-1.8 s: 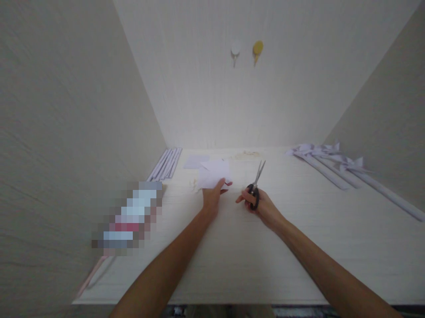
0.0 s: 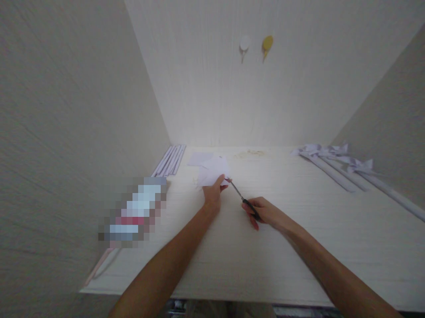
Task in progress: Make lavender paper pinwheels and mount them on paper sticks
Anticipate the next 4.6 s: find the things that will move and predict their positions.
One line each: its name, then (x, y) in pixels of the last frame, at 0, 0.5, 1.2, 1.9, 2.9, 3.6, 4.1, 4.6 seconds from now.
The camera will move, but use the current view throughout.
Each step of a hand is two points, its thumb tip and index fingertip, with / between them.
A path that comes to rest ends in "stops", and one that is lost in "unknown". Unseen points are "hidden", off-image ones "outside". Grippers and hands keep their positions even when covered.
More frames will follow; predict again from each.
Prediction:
black-handled scissors: (243, 200) (243, 199) (273, 182) (287, 181) (265, 188) stops
lavender paper square with slits: (214, 172) (212, 172) (241, 178) (247, 189) (236, 175) stops
left hand: (224, 175)/(219, 170) (224, 174)/(219, 170) (244, 186)/(239, 184) (254, 201)/(253, 186) (243, 184)/(240, 179) (245, 185)/(240, 177) stops
right hand: (239, 205)/(251, 216) (240, 204)/(251, 215) (252, 188)/(260, 190) (263, 182)/(270, 185) (241, 198)/(251, 195) (243, 194)/(253, 194) stops

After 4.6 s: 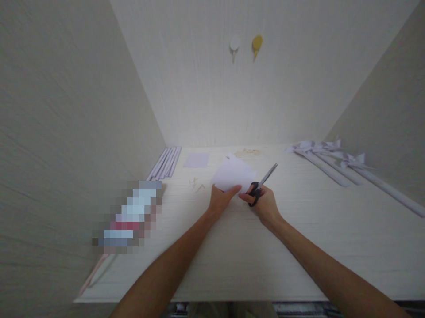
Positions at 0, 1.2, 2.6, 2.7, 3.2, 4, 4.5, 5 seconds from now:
black-handled scissors: (260, 185) (249, 188) (238, 200) (238, 200) (239, 202) (240, 153) (236, 153) (235, 154)
lavender paper square with slits: (234, 175) (213, 171) (209, 174) (209, 173) (205, 173) (237, 182) stops
left hand: (241, 185)/(236, 176) (224, 176)/(225, 177) (220, 174)/(220, 175) (219, 174)/(220, 175) (217, 173)/(216, 173) (244, 195)/(246, 192) (244, 193)/(246, 189) (242, 191)/(244, 188)
right hand: (239, 194)/(249, 195) (236, 197)/(239, 199) (232, 204)/(245, 217) (232, 205)/(245, 217) (234, 209)/(245, 216) (245, 156)/(246, 155) (239, 156)/(242, 155) (239, 157)/(240, 157)

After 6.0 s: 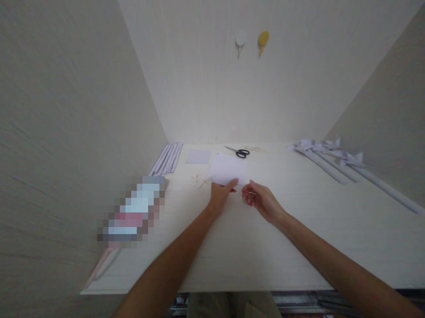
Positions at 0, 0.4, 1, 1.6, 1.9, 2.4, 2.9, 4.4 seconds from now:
lavender paper square with slits: (228, 170) (234, 171) (230, 173) (231, 170) (230, 171) (237, 171) (230, 171) (239, 171)
left hand: (238, 179)/(236, 177) (244, 183)/(241, 185) (240, 181)/(236, 181) (241, 181)/(237, 182) (240, 179)/(236, 181) (244, 183)/(240, 186) (239, 179)/(236, 182) (238, 180)/(235, 181)
right hand: (249, 180)/(245, 190) (249, 181)/(245, 193) (242, 191)/(243, 189) (242, 192)/(243, 191) (243, 193)/(243, 190) (241, 191)/(246, 197) (243, 192)/(244, 192) (256, 179)/(259, 183)

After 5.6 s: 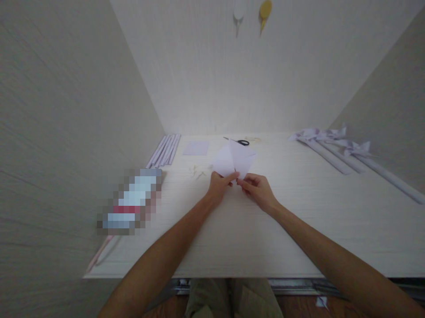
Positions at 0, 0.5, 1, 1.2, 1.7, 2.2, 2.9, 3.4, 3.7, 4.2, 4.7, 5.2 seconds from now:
left hand: (239, 173)/(237, 175) (238, 174)/(236, 176) (239, 173)/(236, 175) (241, 174)/(237, 177) (239, 172)/(236, 171) (229, 167)/(229, 166) (240, 175)/(238, 177) (237, 171)/(234, 172) (237, 173)/(235, 173) (240, 174)/(237, 175) stops
right hand: (238, 180)/(240, 185) (237, 183)/(238, 186) (236, 184)/(241, 188) (238, 181)/(243, 188) (238, 182)/(241, 189) (249, 171)/(252, 178) (241, 174)/(243, 185) (239, 183)/(240, 183) (239, 184)/(240, 185) (239, 179)/(242, 185) (239, 180)/(244, 186) (238, 181)/(239, 187)

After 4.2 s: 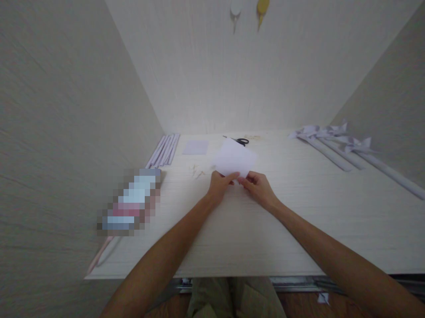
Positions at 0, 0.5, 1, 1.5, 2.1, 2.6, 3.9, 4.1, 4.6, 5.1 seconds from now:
lavender paper square with slits: (234, 158) (236, 161) (235, 158) (237, 163) (237, 169) (232, 164) stops
right hand: (238, 178)/(241, 184) (238, 178)/(243, 185) (237, 180)/(239, 186) (236, 181)/(238, 186) (252, 166)/(257, 172) (242, 172)/(245, 182) (240, 175)/(240, 186) (239, 177)/(240, 185) (239, 175)/(239, 186) (241, 173)/(238, 186)

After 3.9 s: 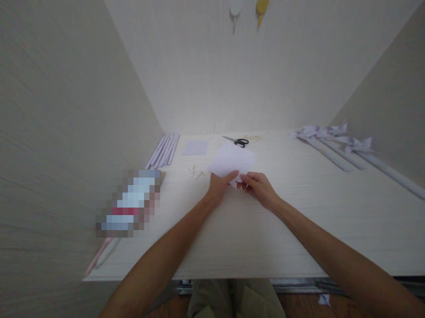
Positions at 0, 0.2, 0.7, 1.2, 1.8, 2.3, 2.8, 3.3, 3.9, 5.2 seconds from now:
lavender paper square with slits: (232, 163) (232, 163) (232, 162) (232, 162) (231, 163) (229, 163) (226, 161) (225, 161) (221, 159) (230, 164)
left hand: (240, 171)/(236, 175) (239, 171)/(236, 174) (240, 171)/(236, 175) (240, 171)/(237, 176) (237, 170)/(233, 166) (235, 170)/(230, 163) (233, 168)/(227, 164) (233, 168)/(228, 165) (230, 166)/(225, 164) (236, 169)/(232, 164)
right hand: (240, 175)/(240, 186) (239, 177)/(240, 186) (239, 176)/(239, 186) (241, 173)/(239, 187) (236, 185)/(237, 185) (235, 185)/(240, 189) (236, 185)/(235, 188) (235, 187)/(235, 192) (237, 189)/(236, 194) (233, 187)/(238, 188)

